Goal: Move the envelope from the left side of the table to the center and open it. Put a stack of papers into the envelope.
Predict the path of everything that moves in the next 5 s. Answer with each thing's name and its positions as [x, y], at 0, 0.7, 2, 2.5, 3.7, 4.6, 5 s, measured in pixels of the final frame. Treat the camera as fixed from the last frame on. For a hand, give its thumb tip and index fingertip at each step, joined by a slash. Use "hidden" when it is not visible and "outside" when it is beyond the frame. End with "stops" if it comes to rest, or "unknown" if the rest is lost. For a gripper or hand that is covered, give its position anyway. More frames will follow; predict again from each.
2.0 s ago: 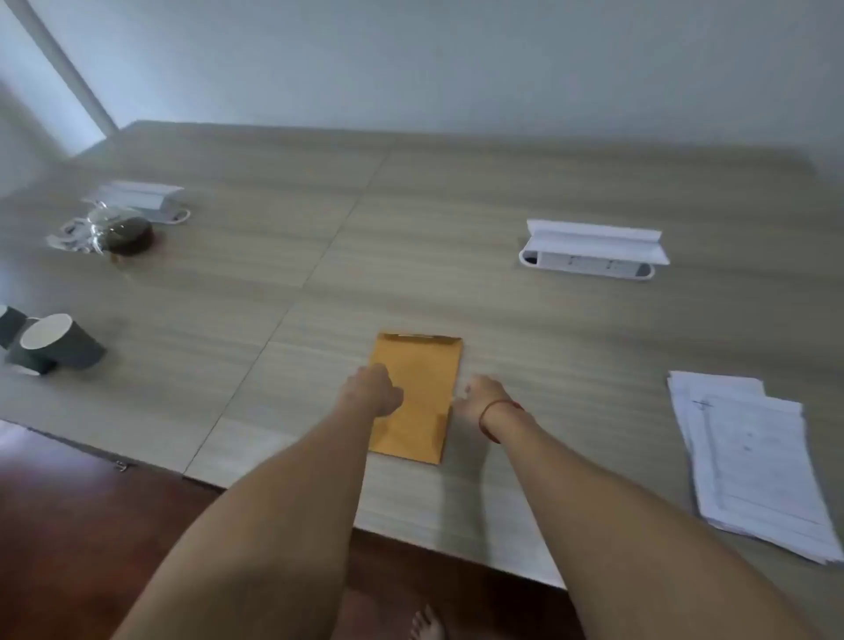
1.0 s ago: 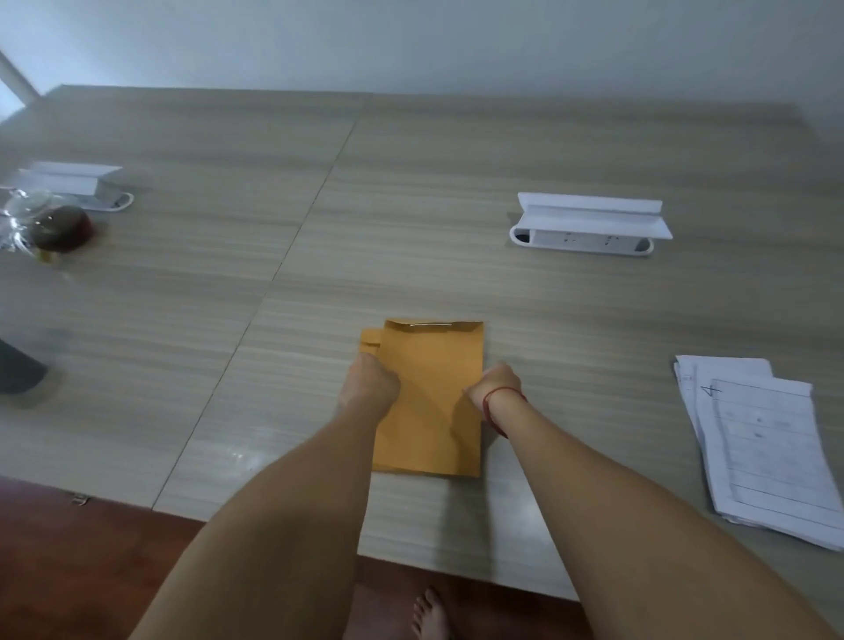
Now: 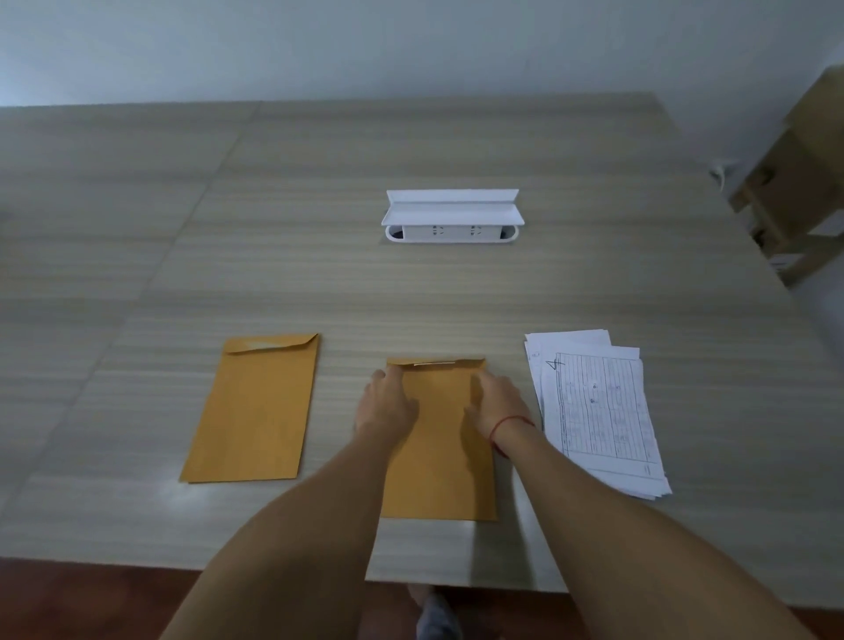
paper stack with grid form marked 4: [603, 414] [603, 414] [591, 414] [590, 418] [586, 420] [595, 401] [583, 389]
left hand: [412, 398]/[399, 373] [422, 368]/[412, 328] [557, 400]/[537, 389] [575, 428]/[539, 397] [565, 426]/[536, 393] [570, 377]/[550, 383] [559, 373]/[541, 368]
right hand: [473, 403]/[474, 379] [465, 369]/[468, 354] [610, 411]/[616, 408] [620, 429]/[641, 420] [609, 425]/[637, 421] [632, 415]/[633, 402] [614, 415]/[617, 407]

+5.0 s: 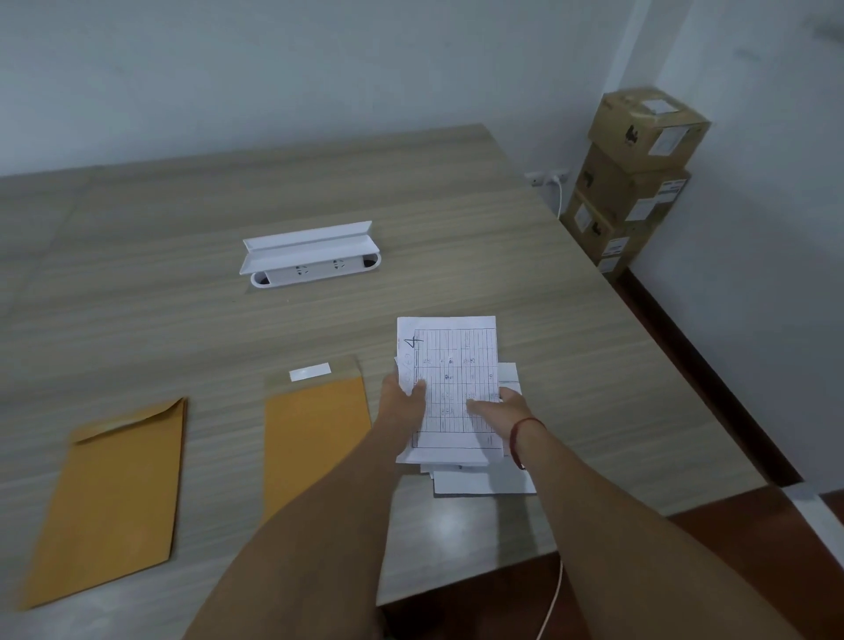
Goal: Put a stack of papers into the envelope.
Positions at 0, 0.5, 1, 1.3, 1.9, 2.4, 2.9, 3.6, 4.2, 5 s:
orange-brown envelope: [318, 449] [318, 449] [318, 449] [318, 449] [316, 453] [311, 451] [315, 445] [311, 430] [320, 437] [310, 432]
paper stack with grid form marked 4: [448, 389] [348, 368] [333, 320] [330, 316] [321, 311] [317, 315] [316, 317] [305, 330] stops
left hand: [418, 380]/[406, 379] [310, 358]/[302, 357] [265, 362]/[258, 355] [307, 412]/[295, 388] [308, 418]/[302, 384] [302, 386]/[300, 384] [298, 376]/[299, 379] [295, 364]/[297, 368] [298, 370]/[300, 373] [300, 356]/[299, 368]
right hand: [470, 405]/[476, 398] [368, 384]/[384, 371] [349, 336]/[359, 326] [346, 331]/[365, 319] [332, 333]/[343, 325] [332, 335]/[342, 328] [330, 335]/[340, 330] [334, 333]/[339, 336] [343, 339]/[345, 340] [329, 347]/[335, 347]

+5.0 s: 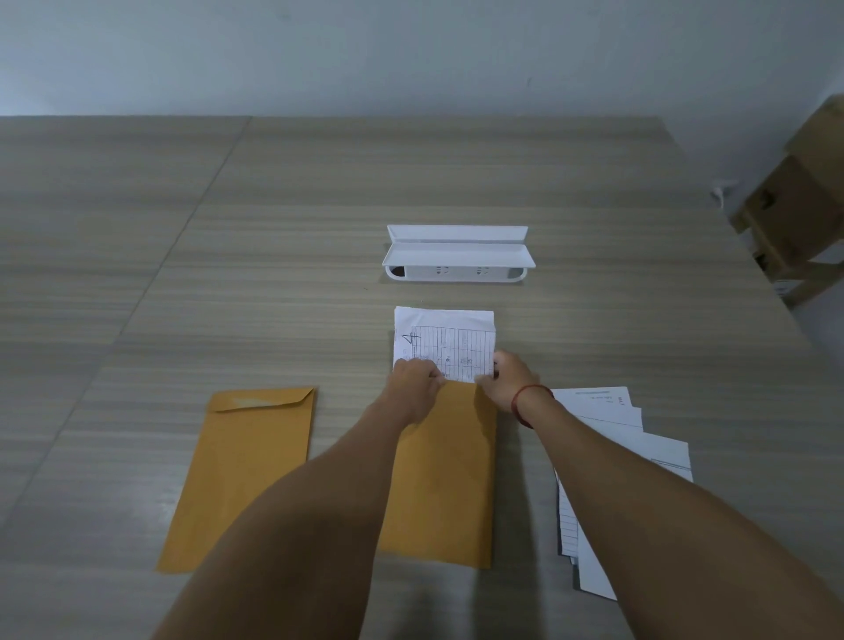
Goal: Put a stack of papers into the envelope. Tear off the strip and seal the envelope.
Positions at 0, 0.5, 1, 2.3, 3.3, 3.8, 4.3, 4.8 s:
orange-brown envelope: [442, 468] [444, 468] [441, 471] [442, 477] [440, 488] stops
paper stack with grid form marked 4: [446, 350] [444, 358] [445, 368] hidden hidden hidden hidden hidden
white adhesive backing strip: hidden hidden hidden [448, 377] [438, 383] [437, 384] [433, 385] [498, 333]
left hand: [439, 376]/[434, 387] [434, 381]/[435, 390] [429, 380]/[432, 390] [435, 378]/[432, 389] [433, 402]/[407, 365] stops
right hand: [473, 374]/[476, 373] [477, 354]/[478, 354] [474, 368]/[463, 363] [454, 404]/[458, 391] [452, 384]/[457, 382] [447, 384]/[451, 384] [449, 388]/[453, 391] [507, 353]/[505, 350]

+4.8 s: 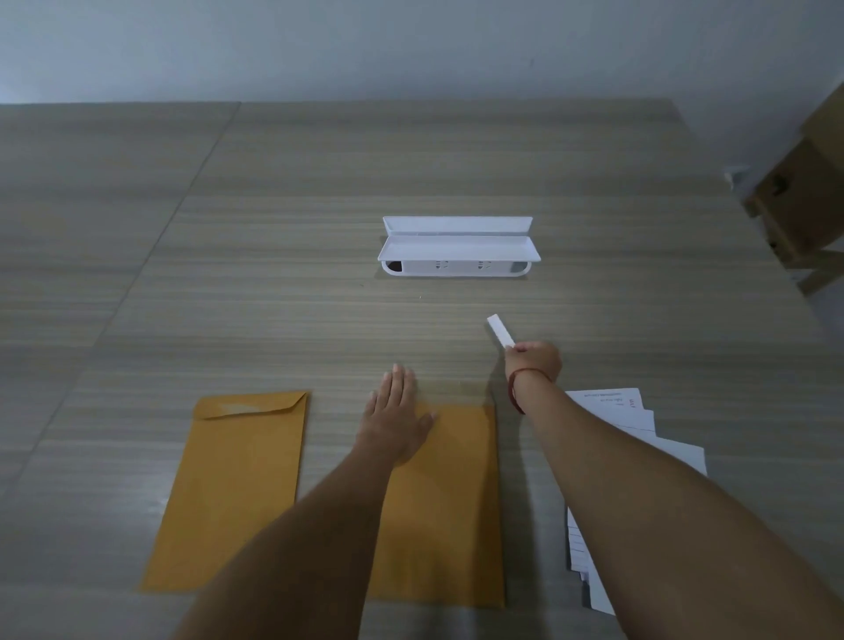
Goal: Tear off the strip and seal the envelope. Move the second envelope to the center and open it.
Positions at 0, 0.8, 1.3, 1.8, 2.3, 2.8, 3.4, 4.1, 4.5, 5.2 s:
orange-brown envelope: [439, 499] [445, 515] [444, 529] [441, 527] [438, 499] [436, 372] [440, 350] stops
orange-brown envelope: [232, 484] [232, 484] [232, 484] [232, 484] [232, 484] [232, 484] [232, 484] [245, 488] [254, 494] [448, 566]
left hand: [434, 408]/[405, 367] [439, 434]/[422, 404] [436, 482]/[426, 439] [418, 483]/[410, 437] [446, 489]/[407, 414] [425, 359]/[413, 326] [370, 382]/[358, 363] [213, 502]/[172, 490] [183, 486]/[172, 481] [382, 544]/[374, 539]
right hand: [511, 353]/[508, 350] [485, 418]/[460, 398] [470, 485]/[452, 439] [454, 493]/[442, 444] [451, 478]/[463, 423] [449, 354]/[460, 321] [416, 374]/[423, 356] [266, 479]/[298, 468] [288, 479]/[299, 468] [522, 547]/[513, 534]

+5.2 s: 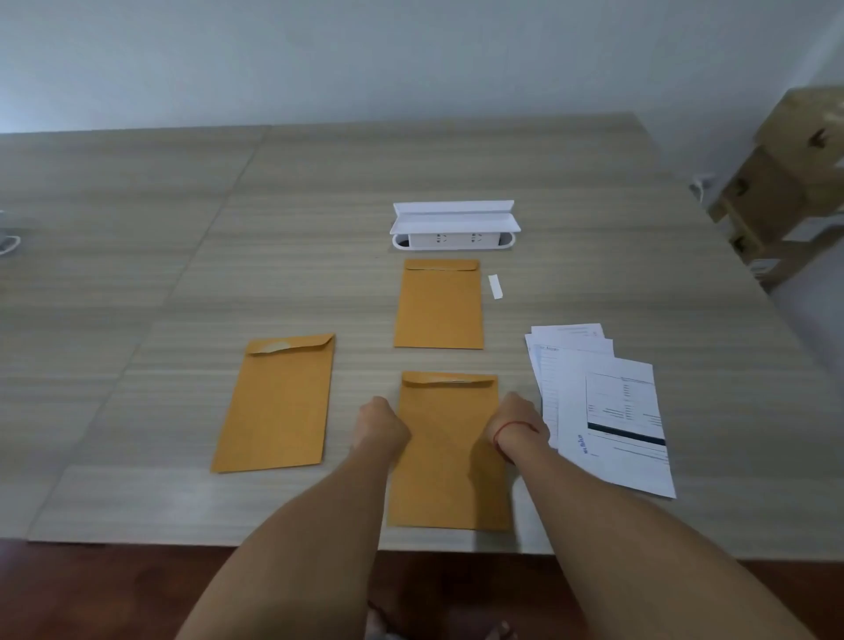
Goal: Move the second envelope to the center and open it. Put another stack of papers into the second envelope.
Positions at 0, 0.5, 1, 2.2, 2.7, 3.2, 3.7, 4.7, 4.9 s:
orange-brown envelope: [450, 449] [452, 443] [453, 441] [454, 423] stops
paper stack with black-striped top sheet: [611, 417] [611, 417] [611, 417] [563, 420] [563, 414] [563, 414] [549, 395] [554, 405] [558, 406]
left hand: [398, 433]/[391, 427] [433, 403]/[410, 357] [442, 392]/[414, 360] [568, 407]/[529, 379] [563, 410]/[531, 387] [577, 382]/[532, 378] [540, 358]/[527, 366] [541, 380]/[537, 377] [544, 384]/[542, 384]
right hand: [506, 427]/[499, 422] [495, 408]/[482, 360] [484, 397]/[481, 353] [588, 416]/[610, 412] [598, 402]/[608, 403] [593, 404]/[593, 393] [587, 375]/[590, 382] [575, 396]/[590, 398] [584, 399]/[597, 398]

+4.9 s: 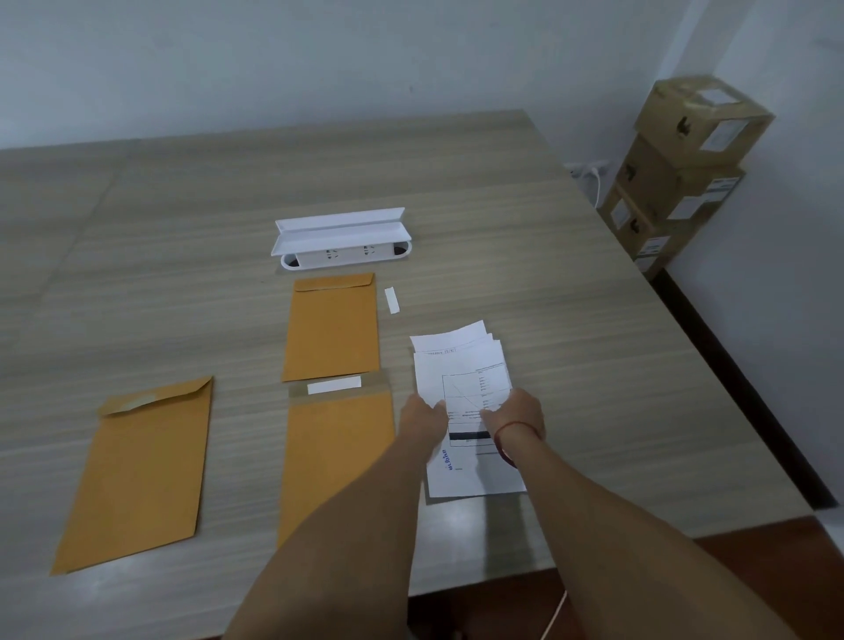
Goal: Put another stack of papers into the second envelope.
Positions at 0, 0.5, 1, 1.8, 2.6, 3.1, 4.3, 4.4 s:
orange-brown envelope: [338, 463] [338, 463] [338, 463] [338, 463] [338, 463] [334, 477] stops
paper stack with black-striped top sheet: [468, 414] [469, 419] [471, 419] [424, 379] [370, 298] [349, 313] [338, 336] [338, 337]
left hand: [439, 401]/[441, 399] [437, 405]/[437, 404] [441, 406]/[438, 406] [387, 362]/[377, 367] [327, 410]/[318, 403] [341, 430]/[331, 395] [333, 403]/[328, 405] [334, 400]/[330, 403]
right hand: [481, 411]/[495, 406] [483, 418]/[511, 409] [501, 419]/[513, 409] [453, 390]/[445, 381] [388, 319]/[392, 316] [366, 332]/[373, 330] [359, 346]/[364, 340] [360, 347]/[366, 340]

